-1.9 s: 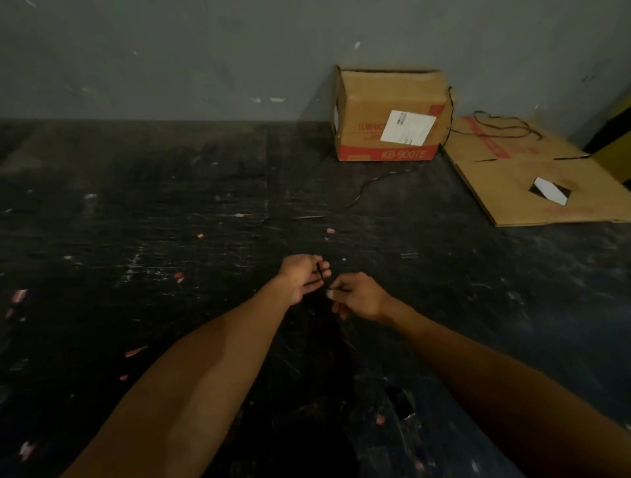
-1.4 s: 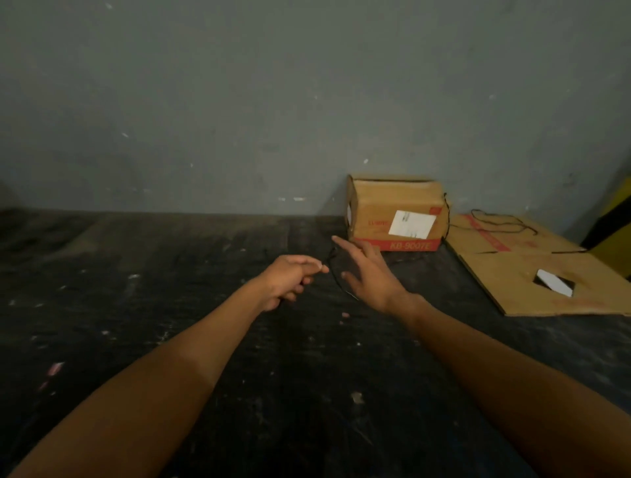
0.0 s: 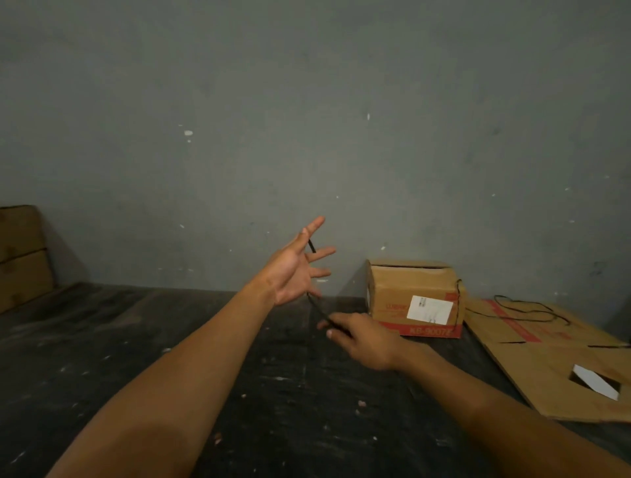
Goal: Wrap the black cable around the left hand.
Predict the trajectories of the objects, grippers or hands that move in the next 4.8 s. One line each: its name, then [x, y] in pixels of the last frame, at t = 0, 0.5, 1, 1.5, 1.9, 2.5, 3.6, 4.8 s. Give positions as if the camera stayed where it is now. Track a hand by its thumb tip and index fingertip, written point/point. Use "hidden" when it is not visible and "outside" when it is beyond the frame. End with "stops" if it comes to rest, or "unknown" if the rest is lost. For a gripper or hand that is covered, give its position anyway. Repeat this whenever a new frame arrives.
black cable: [323, 313] [316, 280] [325, 282] [314, 290] [298, 296] [304, 296] [319, 309] [284, 289]
left hand: [309, 228]/[328, 222] [311, 276]/[335, 288] [330, 278]/[357, 288] [317, 246]/[348, 250] [301, 253]/[323, 252] [310, 268]/[328, 275] [327, 296]/[365, 312] [282, 258]/[301, 253]
right hand: [325, 329]/[315, 326] [324, 257]/[330, 251] [352, 241]/[351, 245] [315, 327]/[306, 331] [297, 345]/[292, 340] [312, 292]/[307, 289] [349, 269]/[348, 277] [297, 333]/[304, 343]

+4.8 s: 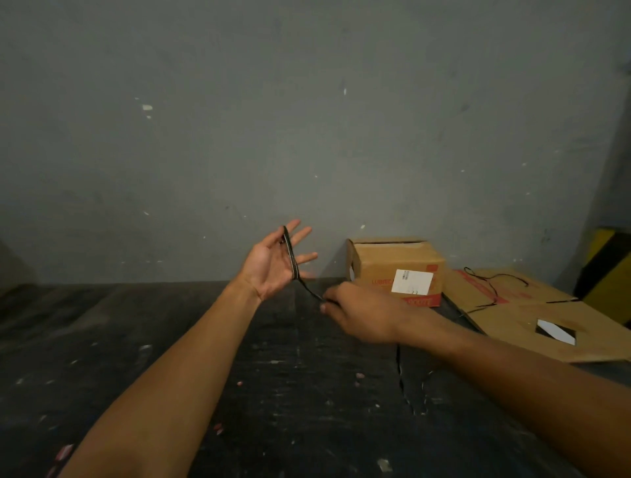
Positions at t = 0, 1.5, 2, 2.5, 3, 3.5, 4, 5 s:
black cable: [294, 262] [309, 266] [302, 296] [330, 301] [331, 278] [321, 236] [303, 263] [326, 264]
left hand: [286, 231]/[303, 227] [313, 237]/[335, 235] [309, 270]/[329, 272] [345, 282]/[370, 285] [348, 254]/[385, 255] [329, 207]/[361, 206] [309, 236]/[333, 237] [340, 239]/[378, 242]
right hand: [317, 304]/[324, 315] [309, 341]/[298, 338] [316, 306]/[319, 312] [342, 256]/[344, 252] [357, 272]/[349, 279] [324, 317]/[312, 333] [314, 311]/[315, 322] [358, 261]/[349, 268]

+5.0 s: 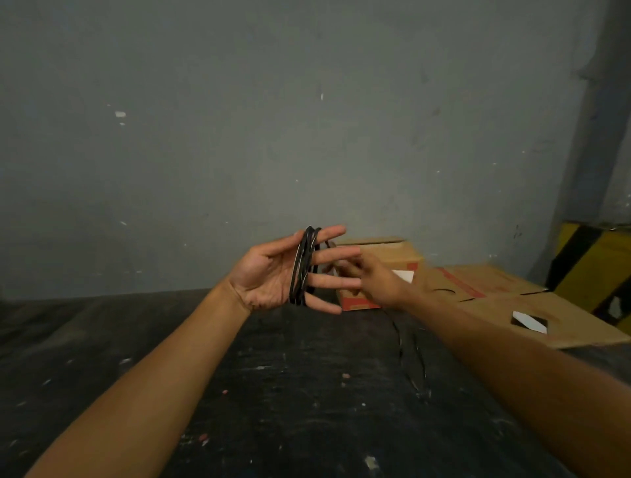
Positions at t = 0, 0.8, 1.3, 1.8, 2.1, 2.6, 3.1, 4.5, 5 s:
black cable: [304, 266] [276, 259] [310, 290] [310, 257] [301, 236] [289, 250] [305, 281] [309, 255] [303, 271]
left hand: [316, 241]/[353, 242] [273, 234]/[297, 230] [321, 267]/[345, 273] [323, 231]/[359, 232] [304, 206]/[334, 204] [286, 224]/[307, 221] [312, 257]/[332, 261] [312, 228]/[335, 227] [309, 247]/[333, 248]
right hand: [336, 262]/[328, 269] [285, 314]/[284, 319] [320, 239]/[326, 231] [346, 248]/[335, 250] [312, 302]/[298, 299] [296, 298]/[285, 302] [321, 250]/[329, 241] [285, 322]/[284, 328] [324, 240]/[331, 250]

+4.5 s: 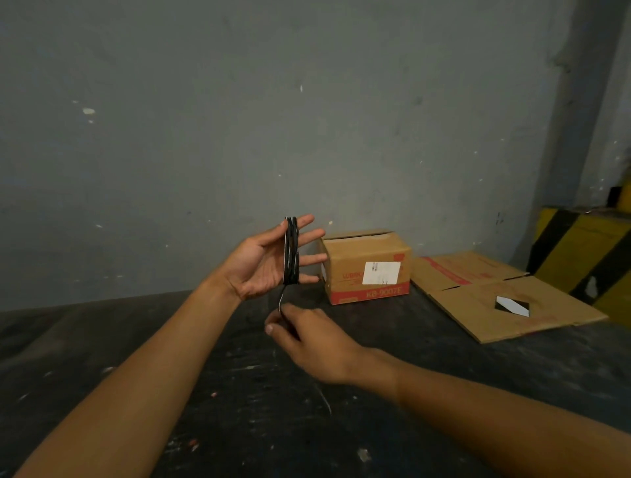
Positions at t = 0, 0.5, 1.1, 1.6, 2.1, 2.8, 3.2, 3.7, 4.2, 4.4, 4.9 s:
black cable: [291, 252] [284, 270] [295, 254] [283, 238] [275, 258] [300, 288] [291, 248] [263, 242] [278, 319] [288, 332] [279, 312]
left hand: [293, 225]/[317, 222] [290, 244]/[315, 244] [305, 230]/[343, 226] [286, 208]/[322, 207] [279, 230]/[306, 230] [314, 264]/[348, 267] [298, 220]/[337, 217] [260, 215]/[285, 212] [288, 296]/[311, 297] [300, 311]/[322, 316] [297, 287]/[339, 287]
right hand: [268, 324]/[268, 330] [304, 237]/[312, 247] [329, 210]/[322, 219] [279, 310]/[266, 321] [279, 285]/[280, 301] [331, 228]/[331, 232] [312, 282]/[302, 295] [273, 339]/[262, 352] [306, 288]/[310, 294] [316, 278]/[320, 280] [331, 261]/[327, 267]

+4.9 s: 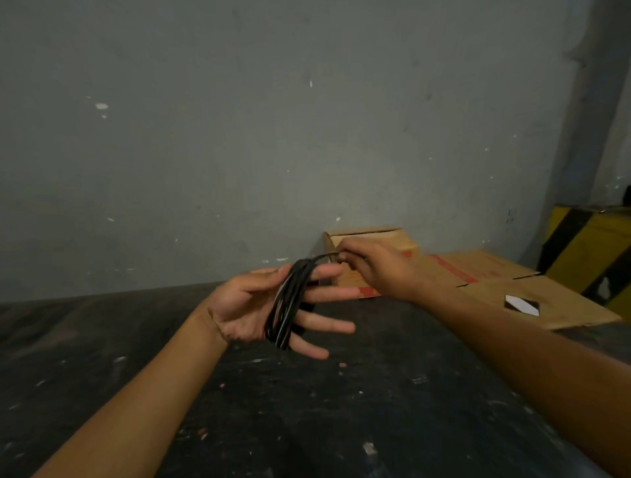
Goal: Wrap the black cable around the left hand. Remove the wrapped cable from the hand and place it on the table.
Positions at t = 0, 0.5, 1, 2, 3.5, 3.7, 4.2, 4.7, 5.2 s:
black cable: [289, 304] [276, 243] [292, 258] [307, 277] [342, 299] [342, 310] [343, 344] [358, 393] [358, 451]
left hand: [308, 278]/[350, 279] [278, 216]/[314, 210] [288, 237]/[304, 223] [309, 255]/[329, 243] [345, 325]/[337, 301] [348, 335]/[340, 312] [345, 334]/[342, 330] [348, 370]/[351, 374] [344, 415]/[350, 427]
right hand: [341, 255]/[337, 261] [291, 308]/[276, 320] [300, 300]/[293, 311] [315, 275]/[310, 276] [353, 296]/[352, 299] [353, 304]/[349, 306] [354, 324]/[364, 336] [377, 385]/[379, 403] outside

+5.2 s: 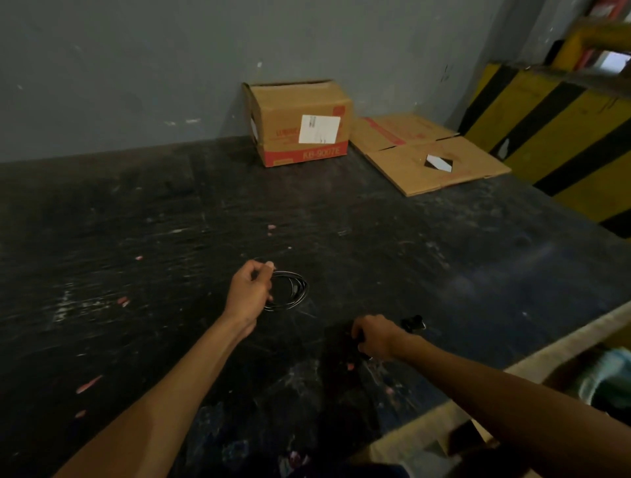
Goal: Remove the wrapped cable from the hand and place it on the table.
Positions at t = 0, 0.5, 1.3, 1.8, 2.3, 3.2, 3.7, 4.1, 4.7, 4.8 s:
black cable: [285, 291] [283, 267] [263, 179] [261, 186] [236, 169] [249, 150] [263, 159] [269, 154] [265, 161] [266, 164]
black binder clip: [359, 336] [298, 232] [239, 109] [247, 117] [214, 110] [215, 90] [232, 99] [238, 106] [237, 114] [239, 117]
left hand: [270, 264]/[276, 272] [271, 237]/[275, 251] [238, 135]/[248, 162] [249, 146]/[248, 169] [217, 136]/[217, 157] [212, 118]/[224, 128] [233, 135]/[232, 131] [243, 139]/[254, 142] [249, 145]/[248, 156] [251, 148]/[250, 158]
right hand: [361, 345]/[353, 336] [308, 236]/[307, 234] [262, 142]/[254, 137] [265, 153]/[261, 150] [247, 136]/[244, 141] [245, 178]/[243, 181] [253, 168]/[249, 156] [265, 162]/[258, 152] [262, 168]/[260, 175] [265, 168]/[266, 173]

